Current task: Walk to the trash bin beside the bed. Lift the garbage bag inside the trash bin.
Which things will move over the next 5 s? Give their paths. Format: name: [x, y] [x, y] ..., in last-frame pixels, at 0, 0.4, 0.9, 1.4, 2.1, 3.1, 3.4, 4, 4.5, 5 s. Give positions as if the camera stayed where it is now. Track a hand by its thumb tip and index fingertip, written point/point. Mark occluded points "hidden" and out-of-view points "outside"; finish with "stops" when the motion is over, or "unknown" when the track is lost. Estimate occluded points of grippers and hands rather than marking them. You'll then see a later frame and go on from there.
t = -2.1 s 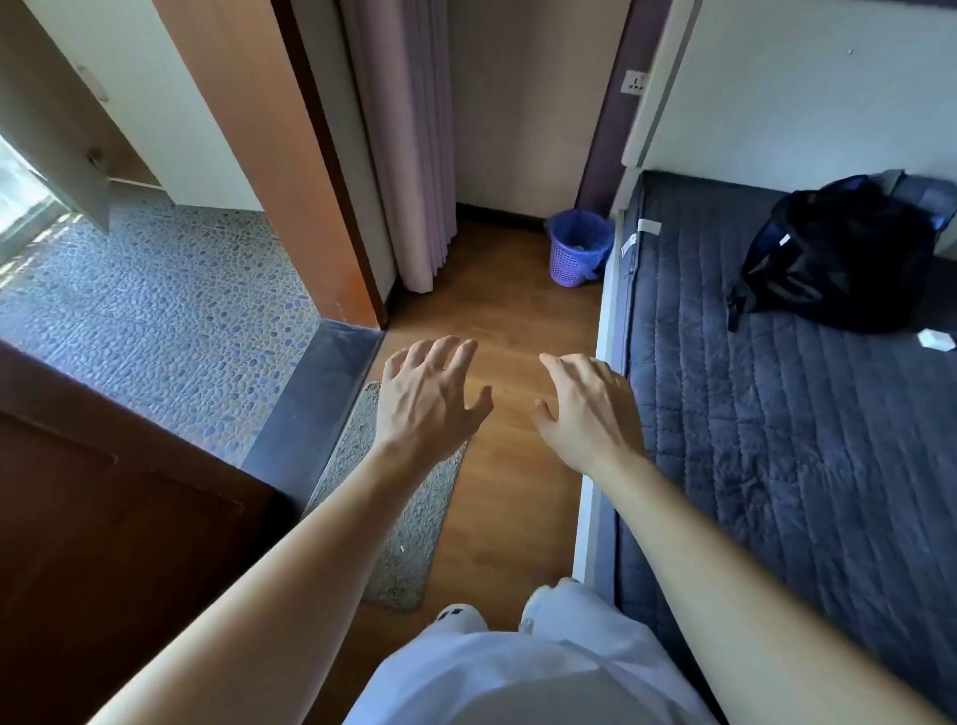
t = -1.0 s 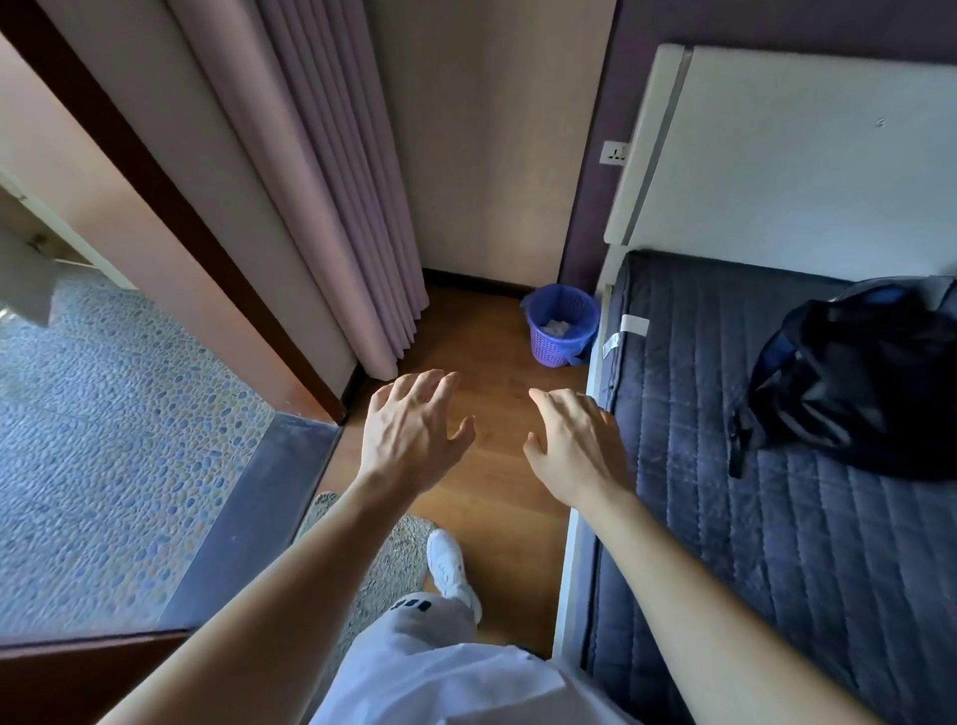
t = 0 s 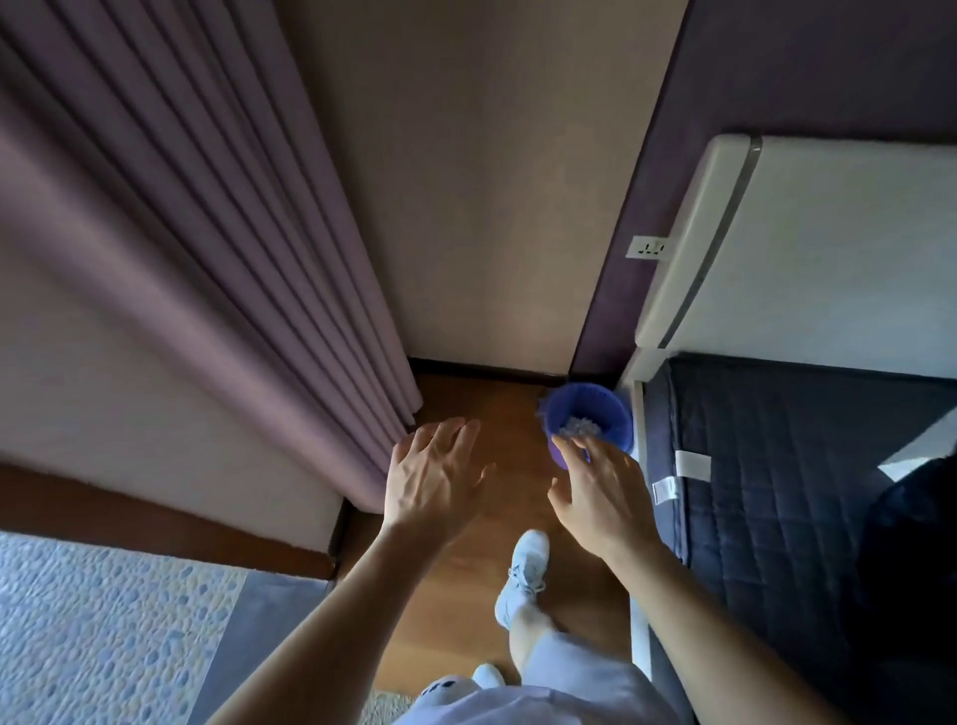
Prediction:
left hand: [491, 470]/[471, 429] [512, 342]/[499, 315] [552, 298]/[553, 279] [550, 329]/[552, 321] [555, 403]/[557, 389] [570, 452]/[572, 442] [572, 452]/[571, 444] [575, 452]/[575, 442] [551, 394]/[545, 399] [558, 386]/[558, 392]
right hand: [558, 493]/[559, 450] [568, 381]/[574, 351] [604, 340]/[617, 315] [614, 385]/[628, 368] [589, 449]/[602, 440] [607, 471]/[608, 475] [620, 474]/[615, 472] [619, 436]/[611, 438] [622, 427]/[614, 423] [632, 423]/[626, 415]

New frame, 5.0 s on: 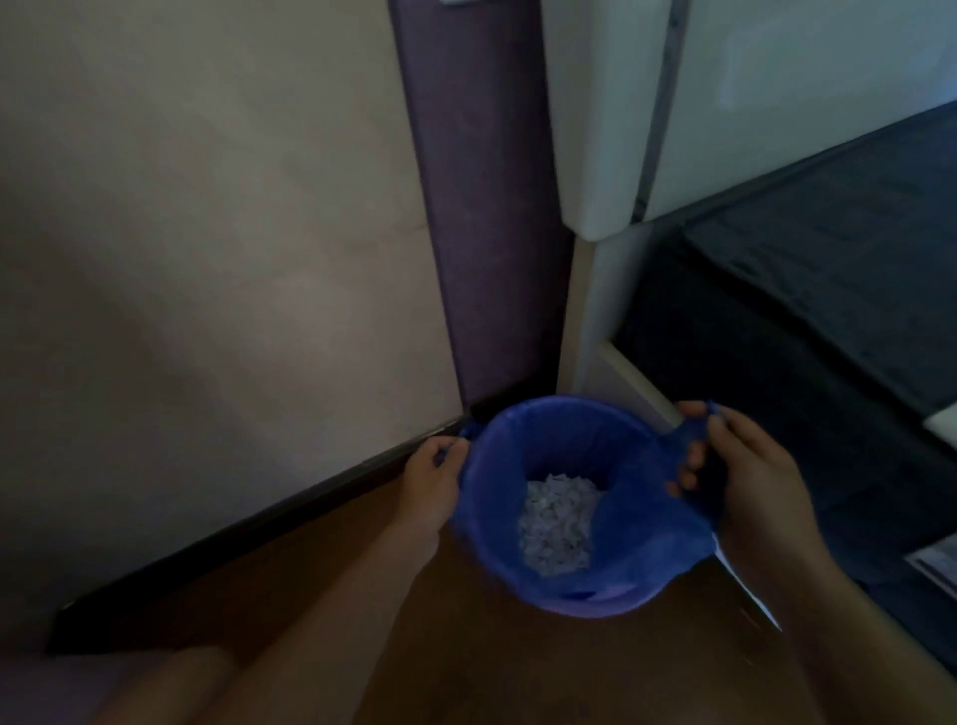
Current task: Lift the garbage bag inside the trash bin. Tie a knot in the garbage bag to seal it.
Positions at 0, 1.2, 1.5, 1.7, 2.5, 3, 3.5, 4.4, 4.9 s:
blue plastic garbage bag: [580, 508] [566, 513] [570, 520] [593, 520] [569, 516] [600, 526] [599, 533] [588, 541] [580, 536]
left hand: [461, 443]/[471, 456] [547, 386]/[554, 400] [588, 445]/[579, 370] [613, 504]/[628, 461] [537, 410]/[537, 442] [579, 486]/[591, 463] [575, 514]/[597, 452] [593, 510]/[607, 490] [577, 486]/[604, 455]
right hand: [712, 416]/[681, 409] [579, 454]/[617, 340] [562, 437]/[556, 449] [608, 432]/[609, 452] [614, 513]/[604, 437] [611, 434]/[615, 444] [637, 428]/[608, 457] [624, 458]/[614, 469] [597, 467]/[595, 464]

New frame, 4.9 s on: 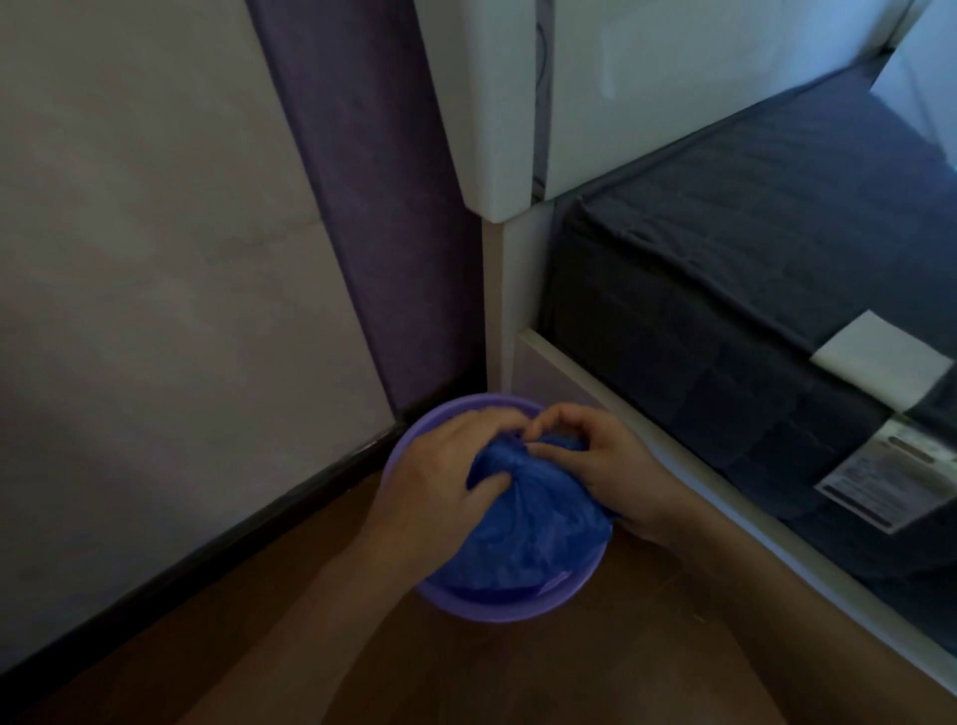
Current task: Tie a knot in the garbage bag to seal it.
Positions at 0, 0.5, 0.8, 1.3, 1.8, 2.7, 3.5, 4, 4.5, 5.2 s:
blue plastic garbage bag: [519, 523] [503, 536] [521, 536] [507, 535] [519, 519] [497, 516] [496, 509] [503, 505] [492, 499] [492, 510]
left hand: [509, 471]/[531, 434] [511, 470]/[521, 480] [532, 477]/[548, 491] [523, 474]/[534, 453] [509, 461]/[522, 441] [429, 494]/[433, 491] [407, 403]/[424, 400] [374, 386]/[381, 391] [307, 432]/[292, 435] [432, 375]/[452, 403]
right hand: [528, 449]/[525, 446] [524, 481]/[532, 469] [548, 465]/[533, 439] [530, 486]/[553, 484] [570, 437]/[559, 466] [652, 354]/[636, 378] [633, 367]/[593, 360] [657, 370]/[627, 362] [677, 396]/[660, 404] [553, 375]/[537, 396]

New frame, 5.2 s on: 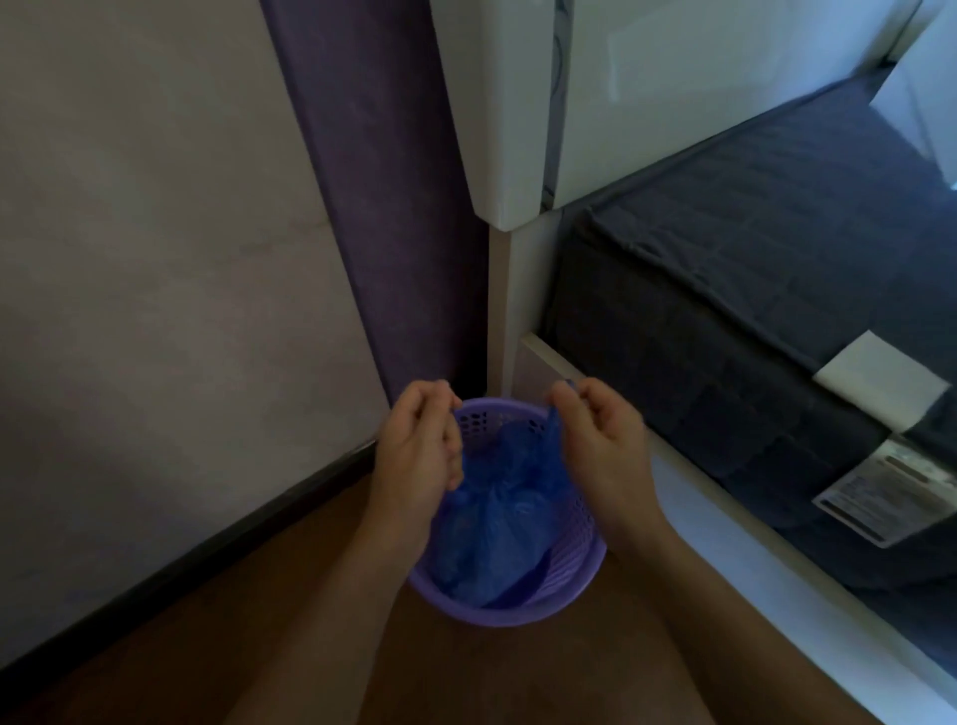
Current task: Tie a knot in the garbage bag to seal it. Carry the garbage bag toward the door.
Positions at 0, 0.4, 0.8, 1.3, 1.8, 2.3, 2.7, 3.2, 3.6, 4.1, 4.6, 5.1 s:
left hand: [441, 385]/[461, 414] [461, 388]/[484, 420] outside unknown
right hand: [561, 387]/[545, 408] [561, 375]/[547, 401] outside unknown

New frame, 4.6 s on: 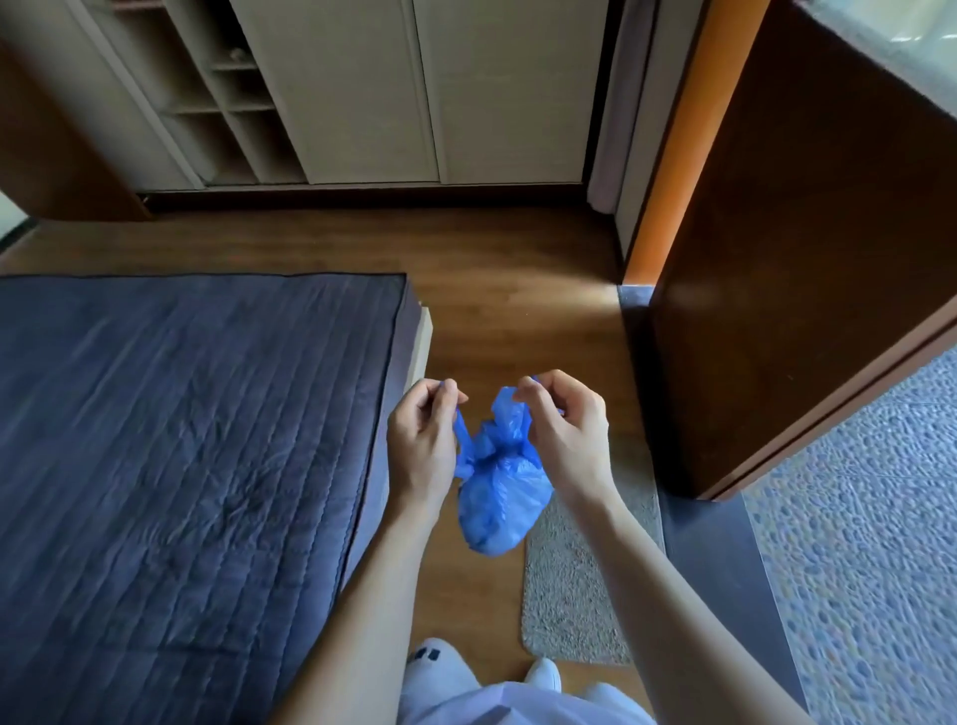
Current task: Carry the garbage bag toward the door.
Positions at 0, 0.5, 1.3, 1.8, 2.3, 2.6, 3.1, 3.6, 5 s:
blue plastic garbage bag: [501, 481] [490, 364] [441, 224] [483, 124] [468, 123] [449, 91] [411, 61] [387, 52] [206, 71]
left hand: [449, 384]/[462, 408] [470, 259]/[478, 279] [429, 157]/[435, 171] [458, 95]/[463, 107] [446, 85]/[452, 93] [427, 58]/[433, 65] [390, 43]/[397, 47] [358, 38]/[365, 36] [178, 65]/[189, 71]
right hand: [528, 387]/[527, 414] [528, 268]/[517, 285] [477, 161]/[483, 190] [502, 85]/[499, 102] [483, 79]/[479, 85] [460, 55]/[459, 64] [424, 37]/[421, 44] [376, 23]/[377, 29] [195, 55]/[203, 63]

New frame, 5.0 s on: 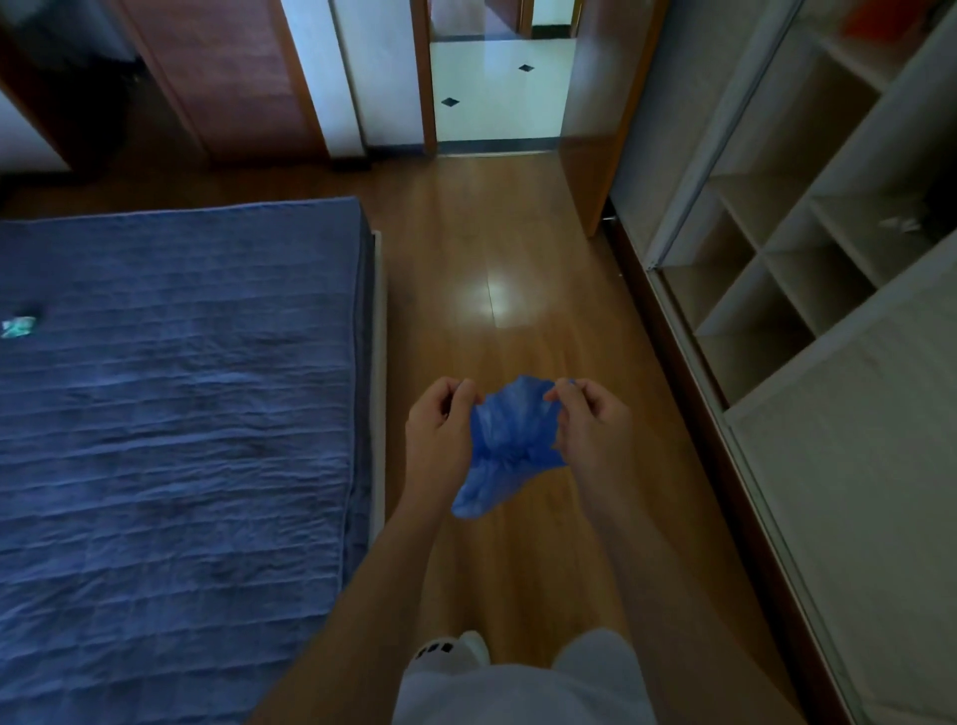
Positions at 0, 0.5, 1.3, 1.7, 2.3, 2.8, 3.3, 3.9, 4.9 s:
blue plastic garbage bag: [508, 445] [494, 344] [499, 179] [454, 101] [427, 69] outside [403, 8] outside outside
left hand: [466, 387]/[476, 413] [457, 257]/[470, 271] [462, 120]/[474, 127] [436, 61]/[444, 68] [404, 23]/[413, 28] outside outside outside outside
right hand: [558, 385]/[549, 409] [519, 247]/[512, 263] [512, 118]/[508, 122] [471, 62]/[466, 66] [444, 27]/[439, 34] outside outside outside outside

